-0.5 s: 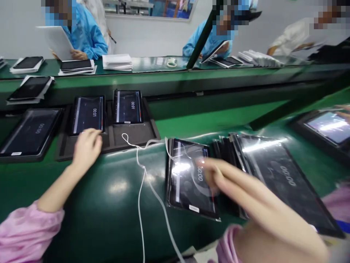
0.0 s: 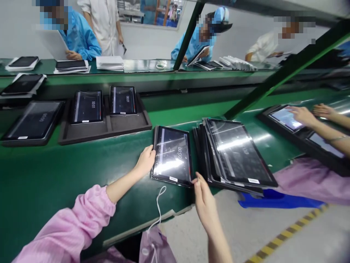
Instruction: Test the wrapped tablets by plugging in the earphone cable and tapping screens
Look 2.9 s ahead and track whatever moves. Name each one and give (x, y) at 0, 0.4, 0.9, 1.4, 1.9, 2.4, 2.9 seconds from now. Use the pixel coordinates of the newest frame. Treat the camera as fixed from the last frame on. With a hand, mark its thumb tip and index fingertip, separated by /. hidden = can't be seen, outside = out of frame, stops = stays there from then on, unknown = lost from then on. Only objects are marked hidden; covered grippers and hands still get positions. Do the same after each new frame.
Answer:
white earphone cable: (159, 205) (156, 238) (148, 215) (139, 213) (140, 208) (130, 216) (128, 219)
film-wrapped tablet: (172, 155) (151, 169) (94, 204) (86, 210) (75, 215) (63, 221) (59, 216)
left hand: (154, 151)/(156, 147) (133, 174)/(130, 161) (61, 226)/(64, 205) (79, 200)/(63, 179) (63, 201)/(62, 183) (47, 203)/(56, 187) (36, 203)/(48, 187)
right hand: (198, 183)/(192, 182) (177, 195)/(172, 198) (126, 168)/(127, 162) (118, 158)/(122, 156) (117, 160)/(122, 159) (106, 163)/(114, 164) (102, 162)/(105, 161)

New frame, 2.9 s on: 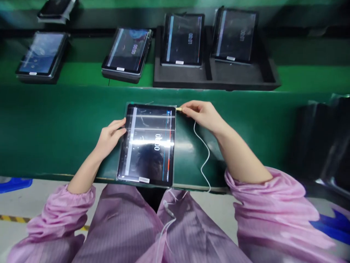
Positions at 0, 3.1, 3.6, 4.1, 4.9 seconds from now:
white earphone cable: (203, 165) hidden hidden (182, 156) (190, 169)
film-wrapped tablet: (148, 145) (142, 150) (141, 151) (139, 149) (144, 154)
left hand: (126, 130)/(129, 121) (128, 139)/(126, 120) (128, 143)/(125, 120) (126, 138)/(125, 121) (130, 183)/(116, 158)

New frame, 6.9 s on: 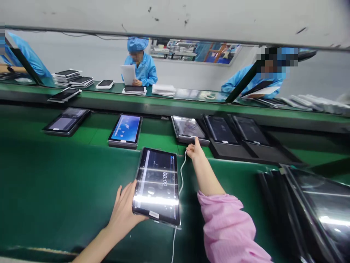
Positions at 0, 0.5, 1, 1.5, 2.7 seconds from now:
white earphone cable: (180, 191) (191, 186) (185, 250) outside (175, 242)
film-wrapped tablet: (157, 185) (174, 144) (184, 144) stops
film-wrapped tablet on foam pad: (189, 129) (199, 123) (219, 203) (151, 250) (143, 227)
left hand: (144, 213)/(137, 180) (164, 167)/(155, 144) (166, 168)/(175, 169) (131, 205)/(137, 208) (125, 185)/(126, 176)
right hand: (193, 136)/(191, 138) (208, 129)/(210, 137) (227, 221)/(237, 247) outside (167, 180)/(167, 180)

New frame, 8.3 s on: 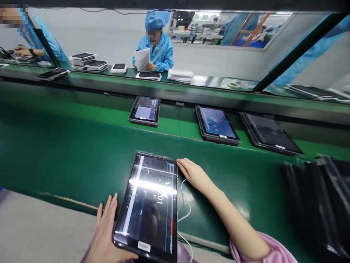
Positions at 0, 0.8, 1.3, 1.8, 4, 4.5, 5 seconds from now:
white earphone cable: (187, 210) (189, 202) (208, 189) (213, 176) hidden outside outside
film-wrapped tablet on foam pad: (149, 205) (160, 195) (115, 110) (131, 95) (168, 118) stops
wrapped tablet with blue home screen: (217, 124) (217, 124) (230, 123) (232, 117) hidden hidden (56, 151)
film-wrapped tablet: (336, 205) (336, 205) (336, 205) hidden hidden outside (177, 200)
left hand: (133, 246)/(115, 198) (117, 206)/(120, 201) (93, 125)/(100, 123) (120, 106)/(122, 111) unknown
right hand: (178, 164)/(175, 165) (192, 157)/(194, 160) (238, 135)/(232, 139) (232, 126)/(237, 135) unknown

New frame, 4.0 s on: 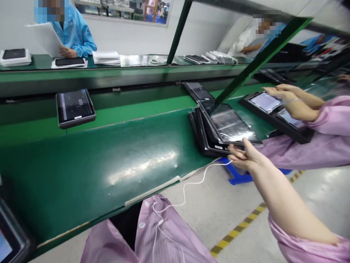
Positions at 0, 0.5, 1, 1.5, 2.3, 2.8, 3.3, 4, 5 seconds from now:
white earphone cable: hidden (181, 187) (163, 245) (166, 183) (167, 193) (167, 194) (167, 194) (168, 167) (165, 172)
film-wrapped tablet: hidden (215, 131) (141, 176) (141, 177) (133, 172) (133, 171) (133, 171) (133, 175) (132, 166)

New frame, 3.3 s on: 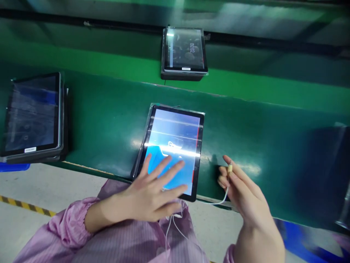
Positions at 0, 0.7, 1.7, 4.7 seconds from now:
white earphone cable: (202, 202) (230, 180) (232, 189) (222, 174)
left hand: (178, 206)/(186, 190) (151, 130)/(152, 115) (148, 125)/(153, 109) (157, 147)/(155, 113)
right hand: (229, 170)/(223, 156) (215, 116)/(212, 116) (228, 141)/(218, 134) (176, 229)/(168, 229)

